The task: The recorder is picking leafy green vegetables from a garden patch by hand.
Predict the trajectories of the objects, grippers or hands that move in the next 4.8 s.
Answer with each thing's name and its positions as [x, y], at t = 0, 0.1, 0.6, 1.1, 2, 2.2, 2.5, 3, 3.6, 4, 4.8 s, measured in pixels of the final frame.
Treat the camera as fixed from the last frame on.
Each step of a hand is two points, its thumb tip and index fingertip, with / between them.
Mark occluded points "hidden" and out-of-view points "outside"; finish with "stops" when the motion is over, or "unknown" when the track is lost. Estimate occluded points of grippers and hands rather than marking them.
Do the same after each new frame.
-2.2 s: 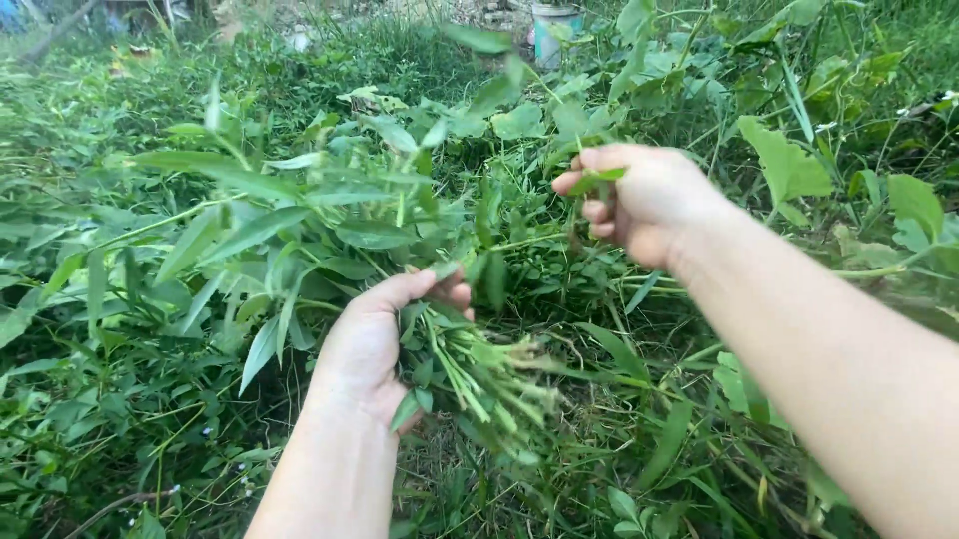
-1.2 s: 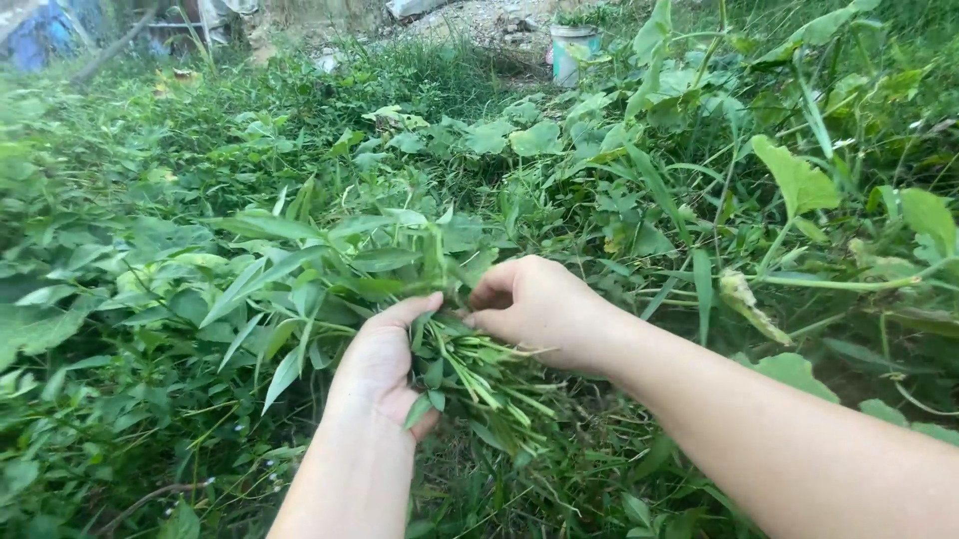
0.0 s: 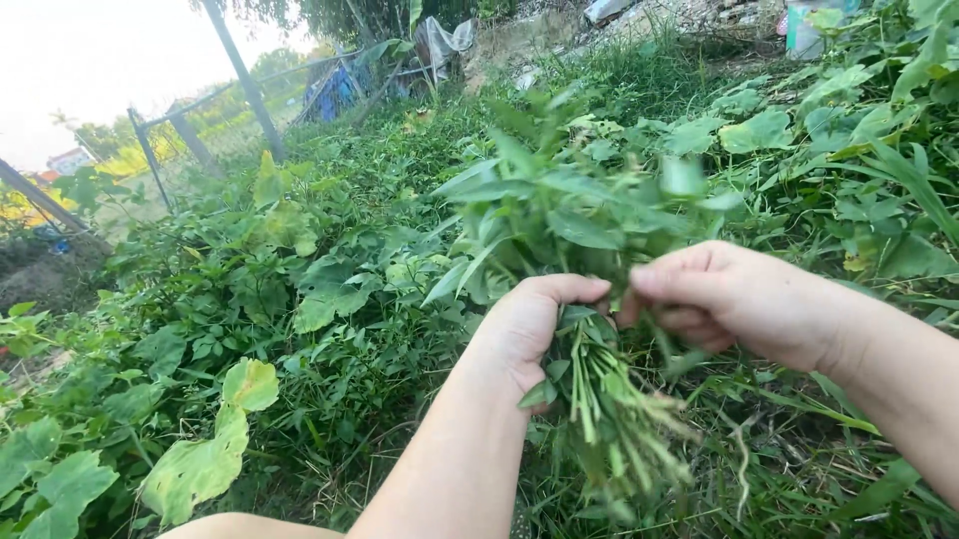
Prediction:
bunch of leafy green stems: [569, 262] [539, 264] [586, 296] [572, 305] [627, 282] [636, 271] [611, 272] [616, 290] [584, 282] [582, 275] [566, 293]
left hand: [600, 287]/[605, 300] [587, 275]/[593, 289] [634, 292]/[644, 305] [631, 283]/[646, 296] [679, 305]/[678, 321] [682, 314]/[685, 326] [645, 291]/[653, 305] [642, 301]/[683, 301] [610, 283]/[628, 283] [618, 286]/[639, 287] [612, 279]/[616, 299]
right hand: [638, 289]/[632, 320] [662, 251]/[643, 278] [652, 276]/[635, 298] [639, 313]/[644, 306] [691, 316]/[708, 336] [696, 329]/[706, 351] [712, 308]/[700, 322] [703, 368]/[710, 384] [713, 350]/[712, 368] [721, 372]/[709, 380] [692, 338]/[693, 349]

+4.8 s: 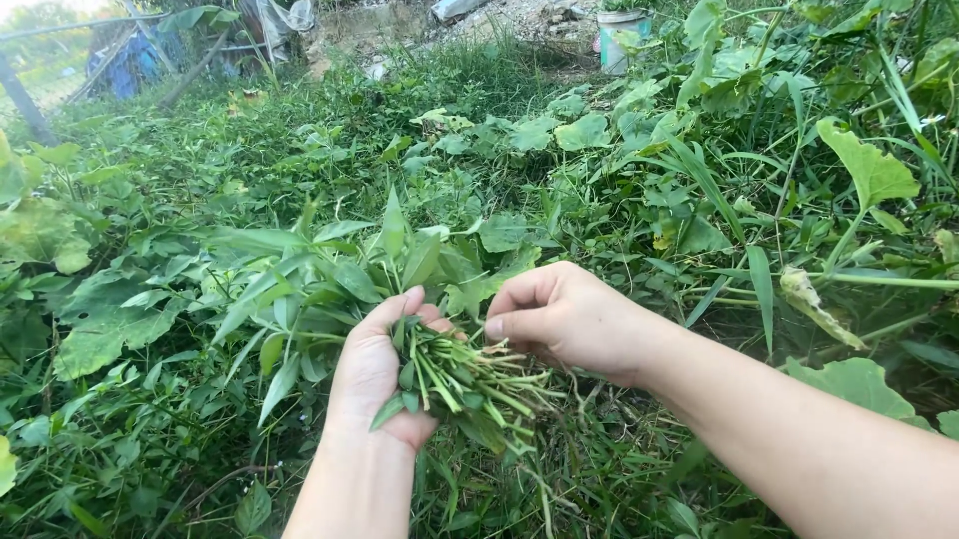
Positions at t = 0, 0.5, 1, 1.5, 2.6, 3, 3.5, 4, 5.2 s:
bunch of leafy green stems: [367, 307] [362, 304] [256, 239] [344, 273] [396, 306] [433, 299] [411, 287] [415, 229] [383, 252]
green sprig with roots: hidden hidden hidden hidden hidden hidden [635, 213] [522, 161] [403, 217]
left hand: [414, 286]/[420, 306] [405, 282]/[412, 299] [286, 217]/[294, 224] [389, 260]/[392, 258] [441, 313]/[452, 315] [476, 313]/[487, 314] [448, 288]/[458, 289] [456, 235]/[477, 229] [405, 257]/[422, 258]
right hand: [492, 336]/[495, 346] [570, 234]/[572, 245] [584, 272]/[573, 273] [579, 316]/[561, 304] [605, 306]/[594, 300] [609, 294]/[608, 288] [638, 217]/[627, 224] [518, 146]/[510, 154] [497, 289]/[494, 304]

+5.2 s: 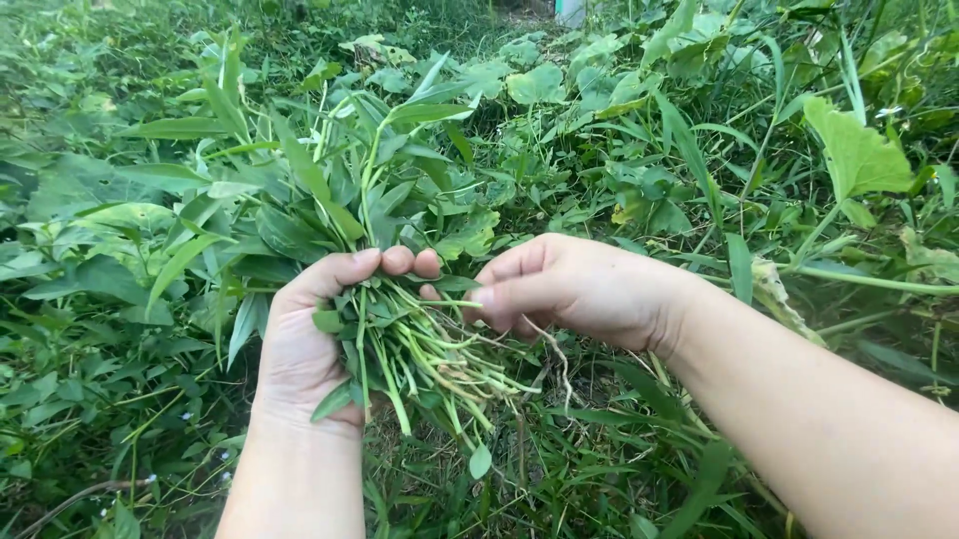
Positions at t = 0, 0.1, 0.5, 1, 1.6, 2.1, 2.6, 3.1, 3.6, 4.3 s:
bunch of leafy green stems: [337, 247] [341, 239] [328, 227] [222, 221] [309, 291] [408, 272] [321, 266] [371, 236] [375, 203] [335, 279]
green sprig with roots: [367, 202] [372, 193] [361, 180] [245, 141] hidden hidden hidden hidden hidden hidden
long leafy green sprig: hidden hidden hidden hidden hidden hidden [488, 274] [612, 41] [393, 228] [269, 234]
left hand: [367, 256]/[389, 258] [370, 253]/[395, 256] [380, 232]/[394, 235] [279, 223]/[287, 226] [369, 294]/[376, 302] [459, 298]/[470, 306] [380, 287]/[389, 295] [432, 249]/[446, 250] [474, 241]/[494, 244] [403, 283]/[417, 279]
right hand: [483, 303]/[476, 320] [478, 313]/[479, 326] [515, 232]/[512, 241] [651, 158]/[636, 169] [535, 221]/[535, 229] [545, 264]/[551, 271] [501, 257]/[500, 260] [582, 84]/[568, 121] [430, 228]/[423, 209] [532, 317]/[527, 305]

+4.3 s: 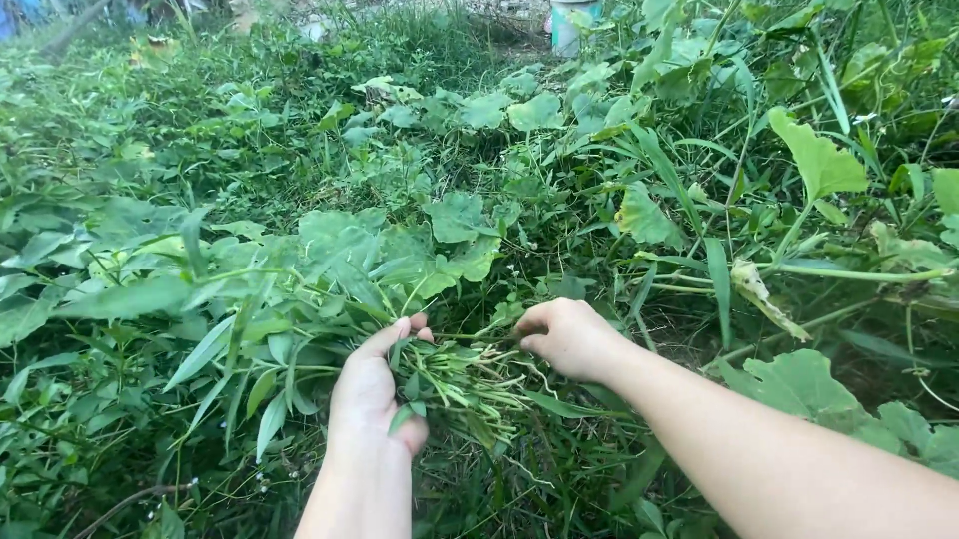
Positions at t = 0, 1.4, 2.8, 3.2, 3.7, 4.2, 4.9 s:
bunch of leafy green stems: [345, 322] [411, 291] [362, 293] [267, 211] [398, 277] [408, 283] [423, 288]
left hand: [405, 322]/[417, 317] [486, 318]/[470, 329] [409, 306]/[414, 318] [262, 190]/[267, 198] [437, 272]/[439, 287] [447, 278]/[448, 291] [440, 262]/[486, 266]
right hand: [525, 345]/[520, 333] [539, 343]/[548, 353] [558, 346]/[537, 326] [676, 343]/[673, 339] [614, 303]/[609, 309] [600, 225]/[597, 237] [461, 313]/[427, 299]

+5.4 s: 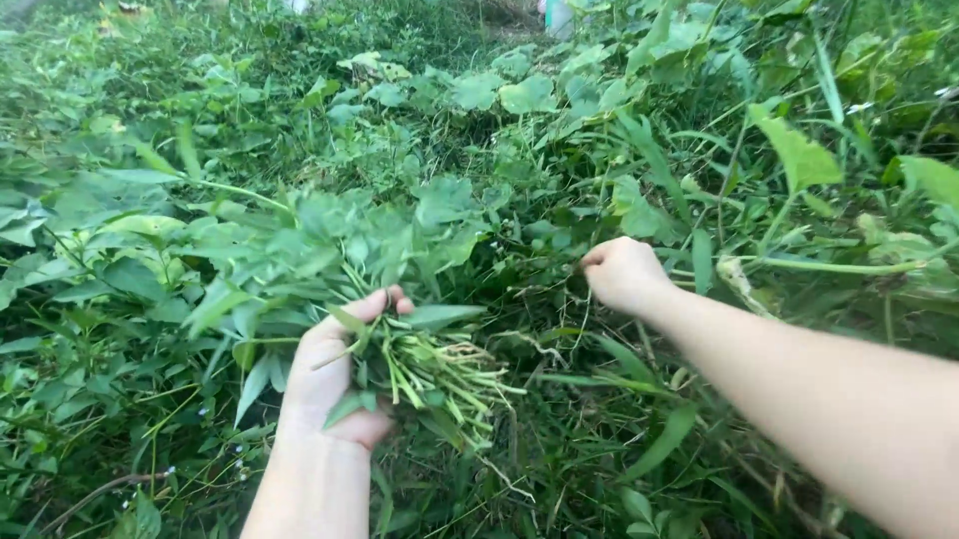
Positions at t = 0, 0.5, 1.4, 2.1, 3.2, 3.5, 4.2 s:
bunch of leafy green stems: [345, 299] [235, 298] [367, 262] [480, 245] [334, 230] [421, 236] [488, 230]
leafy green sprig: hidden hidden hidden hidden [577, 189] [403, 122] [480, 120]
left hand: [380, 297]/[394, 296] [298, 290]/[301, 306] [414, 259]/[422, 269] [517, 246]/[531, 258] [391, 229]/[406, 230] [472, 236]/[497, 234] [557, 231]/[567, 240]
right hand: [589, 269]/[576, 264] [572, 243]/[567, 244] [624, 336]/[631, 310] [885, 438]/[884, 444] [589, 198]/[590, 214] [413, 115]/[422, 135] [524, 188]/[518, 196]

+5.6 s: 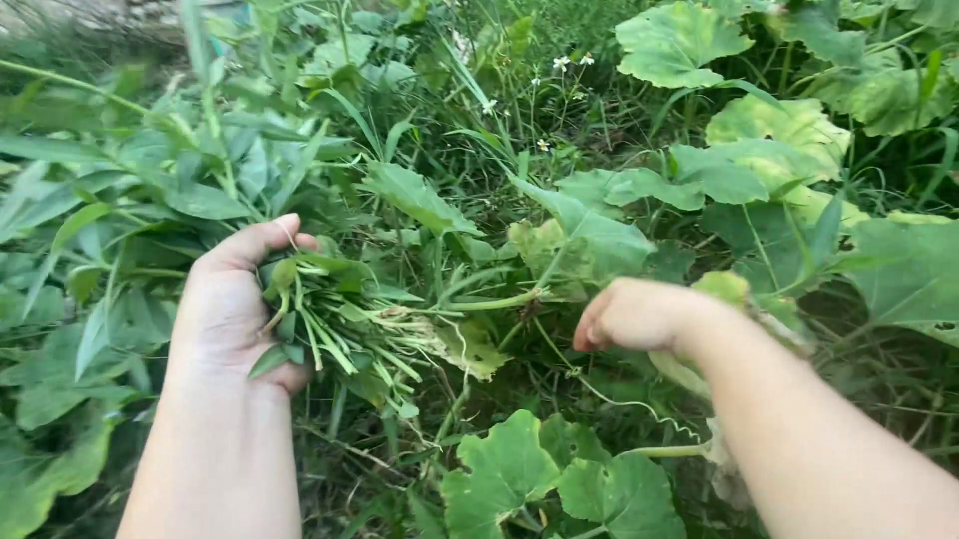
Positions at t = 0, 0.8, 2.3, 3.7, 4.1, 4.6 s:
bunch of leafy green stems: [225, 225] [235, 256] [531, 202] [537, 189] [585, 188] [663, 199]
thin leafy green sprig: hidden hidden hidden hidden [950, 438] outside
left hand: [283, 217]/[290, 231] [309, 250]/[318, 264] [617, 236]/[635, 244] [607, 220]/[624, 225] [655, 229]/[671, 236] [743, 241]/[768, 244]
right hand: [592, 336]/[577, 343] [574, 376]/[582, 383] [631, 289]/[610, 280] [838, 453]/[832, 435] outside/[948, 477] outside

